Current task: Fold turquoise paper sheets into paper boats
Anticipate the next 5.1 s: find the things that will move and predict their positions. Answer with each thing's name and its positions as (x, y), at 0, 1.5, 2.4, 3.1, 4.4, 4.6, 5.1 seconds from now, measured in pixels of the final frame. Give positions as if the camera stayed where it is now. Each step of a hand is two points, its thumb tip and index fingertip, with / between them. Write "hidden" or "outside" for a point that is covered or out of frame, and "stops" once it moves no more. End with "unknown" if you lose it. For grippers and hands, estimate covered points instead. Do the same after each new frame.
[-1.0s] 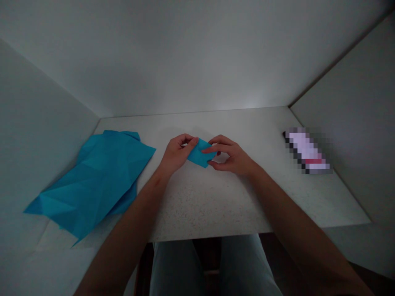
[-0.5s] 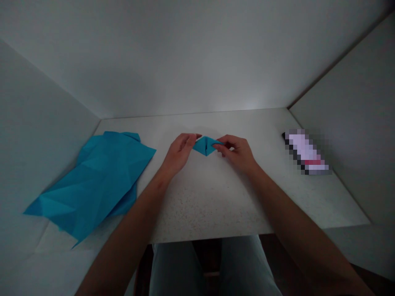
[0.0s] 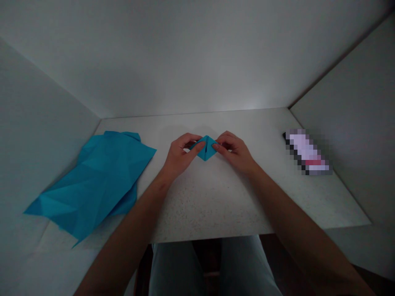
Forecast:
turquoise paper boat: (206, 148) (204, 137) (208, 151) (210, 143) (210, 147) (212, 151) (214, 151)
left hand: (206, 143)/(204, 141) (204, 150)/(203, 148) (201, 161)/(204, 159) (199, 152)/(194, 146) (209, 157)/(205, 159) (210, 162)/(202, 165) (207, 168)/(202, 169)
right hand: (213, 145)/(213, 148) (222, 138)/(221, 136) (213, 158)/(213, 151) (215, 148)/(223, 126) (218, 139)/(219, 145) (221, 135)/(221, 141) (233, 124)/(225, 135)

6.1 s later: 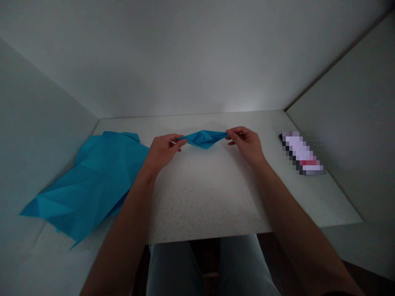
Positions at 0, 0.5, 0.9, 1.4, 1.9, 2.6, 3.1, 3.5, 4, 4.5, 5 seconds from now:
turquoise paper boat: (205, 139) (201, 142) (207, 136) (276, 137) (270, 143) stops
turquoise paper sheet: (95, 181) (95, 181) (95, 181) (95, 181) (95, 181) (95, 181) (95, 181) (91, 182) (79, 157) (198, 148) (209, 154)
left hand: (186, 141)/(186, 139) (184, 136)/(182, 133) (174, 127)/(169, 124) (179, 131)/(177, 131) (180, 132)/(178, 132) (180, 131)/(179, 126) (132, 184)/(119, 165) (126, 201)/(122, 181) (72, 187)/(84, 181) (175, 141)/(162, 127) (190, 146)/(179, 131)
right hand: (226, 131)/(227, 133) (218, 148)/(219, 144) (227, 142)/(226, 141) (289, 151)/(286, 152) (282, 159)/(282, 156) (217, 149)/(216, 149) (209, 150)/(210, 150) (206, 155)/(207, 154) (206, 154)/(207, 154) (231, 126)/(230, 114) (224, 141)/(224, 125)

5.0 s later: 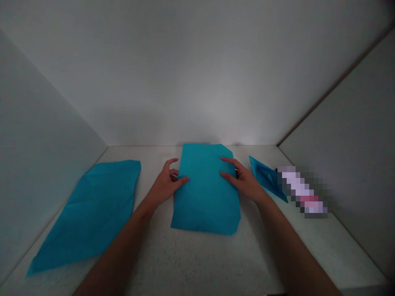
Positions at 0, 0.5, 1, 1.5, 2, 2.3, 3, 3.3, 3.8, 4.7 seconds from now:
turquoise paper sheet: (206, 187) (204, 160) (198, 175) (201, 192) (200, 176) (199, 174) (204, 192) (196, 198) (203, 207) (206, 191)
left hand: (189, 177)/(179, 162) (178, 168)/(172, 155) (174, 183)/(180, 180) (171, 198)/(180, 193) (181, 183)/(175, 166) (189, 187)/(191, 174) (188, 196)/(200, 191) (189, 186)/(191, 176) (191, 202)/(210, 206) (181, 206)/(190, 208)
right hand: (221, 175)/(221, 158) (230, 168)/(258, 140) (223, 187)/(217, 181) (224, 194)/(219, 192) (222, 178)/(222, 165) (202, 194)/(196, 178) (212, 180)/(211, 171) (214, 209)/(201, 187) (213, 187)/(210, 174) (219, 184)/(214, 172)

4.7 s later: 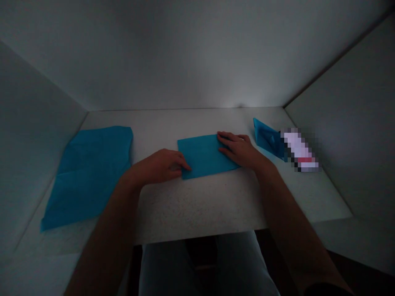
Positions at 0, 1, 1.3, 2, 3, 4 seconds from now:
turquoise paper sheet: (207, 155) (204, 159) (205, 159) (205, 164) (212, 140) (202, 147)
left hand: (182, 170)/(191, 171) (204, 167)/(196, 143) (206, 168)/(194, 143) (199, 157)/(190, 136) (187, 138)/(190, 138) (201, 166)/(199, 166)
right hand: (220, 148)/(214, 137) (205, 153)/(208, 136) (209, 152)/(213, 134) (206, 154)/(208, 141) (232, 145)/(234, 144) (216, 152)/(221, 152)

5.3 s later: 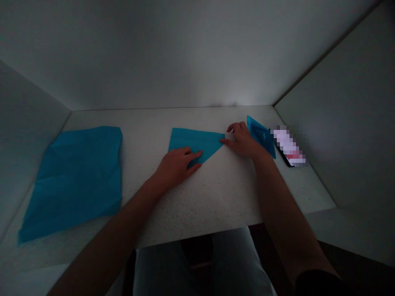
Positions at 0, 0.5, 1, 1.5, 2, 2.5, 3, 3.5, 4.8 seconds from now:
left hand: (199, 164)/(200, 152) (200, 166)/(200, 154) (180, 172)/(191, 158) (199, 173)/(204, 168) (202, 174)/(204, 171) (202, 175)/(205, 172) (200, 176)/(206, 172) (180, 170)/(194, 157) (184, 151)/(178, 149)
right hand: (221, 139)/(225, 132) (201, 152)/(199, 147) (207, 159)/(200, 145) (204, 162)/(199, 142) (206, 159)/(200, 137) (218, 142)/(220, 123) (221, 133)/(215, 127) (205, 156)/(202, 147) (199, 159)/(195, 146)

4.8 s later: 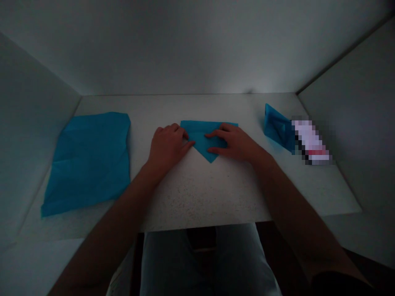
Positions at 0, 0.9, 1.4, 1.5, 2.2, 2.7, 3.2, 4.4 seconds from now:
turquoise paper sheet: (207, 139) (207, 136) (208, 139) (207, 138) (209, 143) (208, 142) (209, 146) (218, 124)
left hand: (193, 141)/(187, 139) (210, 157)/(191, 130) (200, 150)/(191, 133) (201, 150)/(192, 136) (200, 145)/(201, 141) (188, 136)/(184, 138) (188, 144)/(178, 128) (180, 130)/(187, 130)
right hand: (209, 150)/(204, 136) (208, 152)/(205, 135) (217, 136)/(218, 127) (217, 138)/(218, 131) (218, 146)/(218, 140) (229, 143)/(231, 135) (229, 143)/(230, 133) (242, 122)/(242, 121)

